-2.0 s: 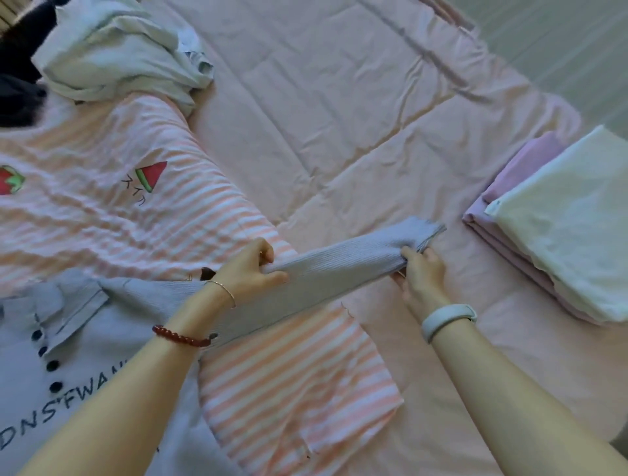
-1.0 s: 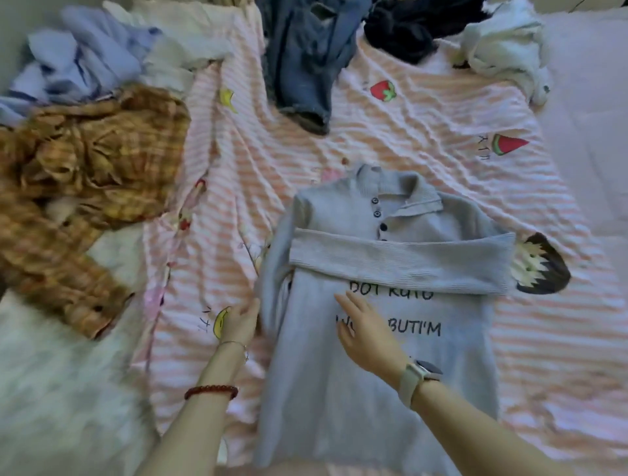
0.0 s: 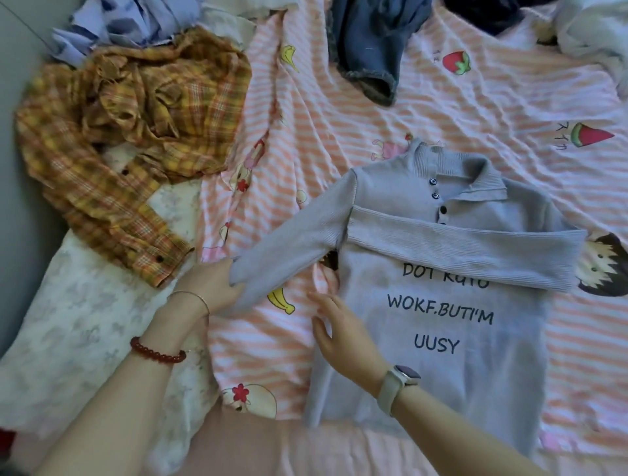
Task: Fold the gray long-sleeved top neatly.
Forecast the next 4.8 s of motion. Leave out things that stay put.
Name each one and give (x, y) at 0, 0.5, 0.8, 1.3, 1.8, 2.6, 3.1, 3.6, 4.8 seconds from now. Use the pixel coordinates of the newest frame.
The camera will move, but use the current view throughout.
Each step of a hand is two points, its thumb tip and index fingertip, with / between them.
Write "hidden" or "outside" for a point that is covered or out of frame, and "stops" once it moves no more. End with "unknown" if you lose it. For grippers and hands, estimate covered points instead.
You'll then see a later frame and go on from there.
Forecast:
gray long-sleeved top: (442, 294) (449, 306) (442, 295) (443, 294) (442, 290) (439, 280) (439, 265) (445, 253) (441, 335)
left hand: (243, 277)/(232, 272) (319, 282)/(346, 282) (360, 284)/(357, 257) (402, 248)/(393, 251) (414, 215)/(409, 206) (407, 218)/(402, 190) (419, 175)/(407, 143) (443, 165)/(434, 175) (365, 345)/(381, 341)
right hand: (311, 313)/(305, 288) (361, 323)/(366, 296) (447, 340)/(457, 318) (506, 338)/(504, 338) (607, 247)/(613, 231) (569, 243)/(578, 228) (484, 185)/(492, 161) (488, 128)/(483, 126) (508, 372)/(497, 364)

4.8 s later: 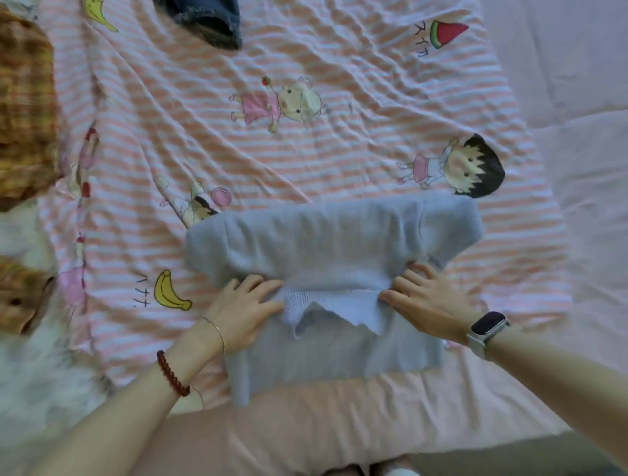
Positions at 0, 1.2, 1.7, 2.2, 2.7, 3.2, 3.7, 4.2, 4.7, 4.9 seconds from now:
gray long-sleeved top: (334, 285) (335, 270) (339, 170) (337, 205) (328, 211) (337, 211) (324, 212) (328, 208) (279, 211) (274, 217)
left hand: (263, 318)/(278, 309) (257, 226)/(259, 213) (226, 154)/(231, 119) (268, 245)/(264, 233) (204, 173)/(203, 182) (294, 217)/(280, 189) (357, 231)/(346, 211) (350, 226)/(344, 195) (203, 222)/(220, 216) (216, 222)/(230, 217)
right hand: (399, 298)/(388, 294) (413, 211)/(414, 198) (455, 141)/(455, 116) (413, 234)/(418, 224) (359, 194)/(357, 165) (430, 179)/(442, 153) (423, 192)/(434, 185) (428, 180)/(436, 171) (269, 193)/(263, 193) (273, 204)/(258, 195)

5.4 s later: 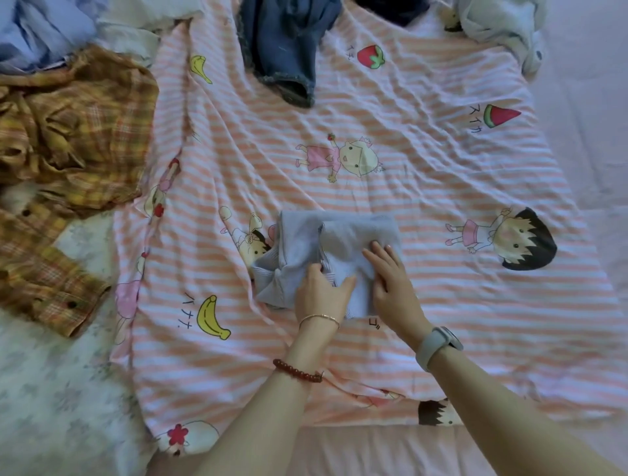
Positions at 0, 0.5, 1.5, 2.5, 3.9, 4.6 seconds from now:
gray long-sleeved top: (334, 263) (321, 258) (313, 257) (315, 259) outside outside
left hand: (350, 273)/(326, 269) (268, 263)/(268, 256) (295, 263)/(286, 239) (288, 240)/(285, 246) outside outside
right hand: (380, 279)/(365, 252) (326, 274)/(318, 238) (323, 264)/(319, 243) (342, 263)/(368, 236) outside outside

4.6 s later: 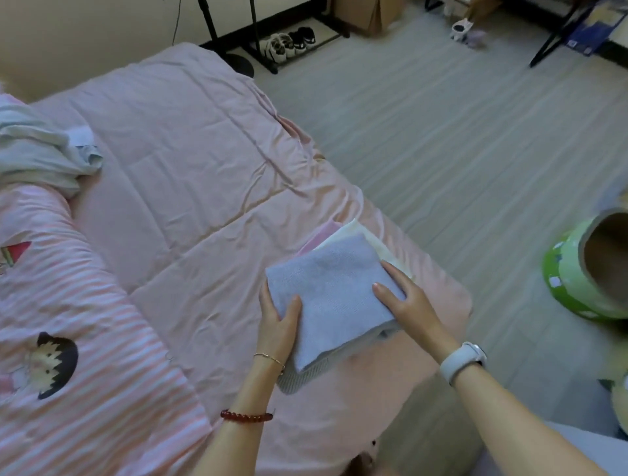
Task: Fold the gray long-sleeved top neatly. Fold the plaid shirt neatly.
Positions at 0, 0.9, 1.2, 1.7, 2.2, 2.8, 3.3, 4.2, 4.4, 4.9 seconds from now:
gray long-sleeved top: (334, 304) (345, 278) (344, 276) (341, 282) stops
left hand: (298, 294)/(269, 271) (347, 291)/(327, 278) (344, 285)/(323, 268) (226, 311)/(205, 294) unknown
right hand: (370, 283)/(373, 261) (359, 277)/(347, 258) (356, 274)/(344, 252) (303, 254)/(289, 247) unknown

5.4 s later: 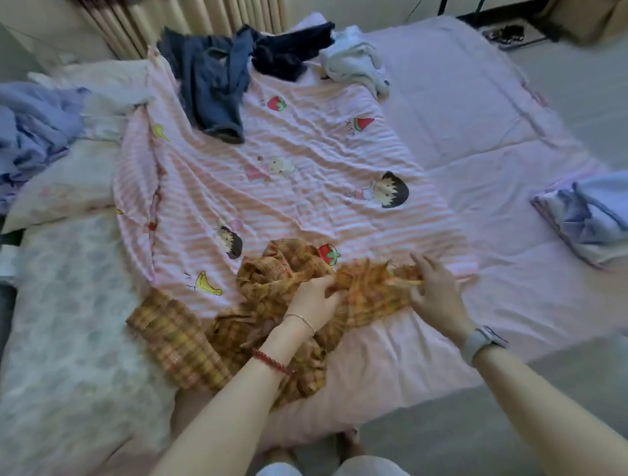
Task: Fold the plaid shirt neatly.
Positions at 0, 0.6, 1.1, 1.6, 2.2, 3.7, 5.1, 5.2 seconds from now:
yellow plaid shirt: (280, 319) (294, 302) (325, 68) (388, 268) (402, 272) (436, 286) outside outside
left hand: (344, 289)/(348, 291) (342, 204)/(343, 210) outside (354, 125)/(342, 124) (342, 287)/(325, 269) (432, 204)/(445, 154) outside outside
right hand: (414, 287)/(410, 254) (334, 268)/(342, 272) outside (528, 166)/(528, 174) (362, 290)/(349, 261) (463, 172)/(457, 176) unknown

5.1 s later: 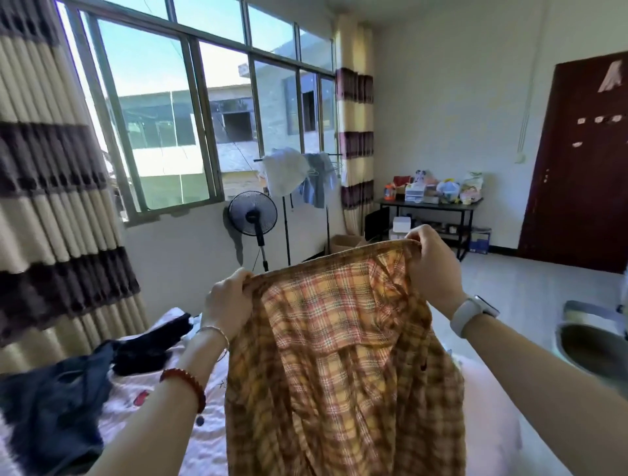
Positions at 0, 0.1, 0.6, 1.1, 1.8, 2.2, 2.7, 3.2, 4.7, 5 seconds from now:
yellow plaid shirt: (343, 373) (338, 363) (292, 371) (251, 470) (239, 472) outside outside outside outside outside
left hand: (251, 278)/(253, 279) (236, 261)/(238, 262) (176, 244)/(177, 250) (152, 366)/(147, 384) (172, 403)/(167, 404) outside outside outside unknown
right hand: (406, 245)/(406, 242) (410, 239)/(406, 237) (399, 229)/(393, 221) (316, 318)/(319, 318) (237, 377)/(237, 367) outside outside outside outside outside

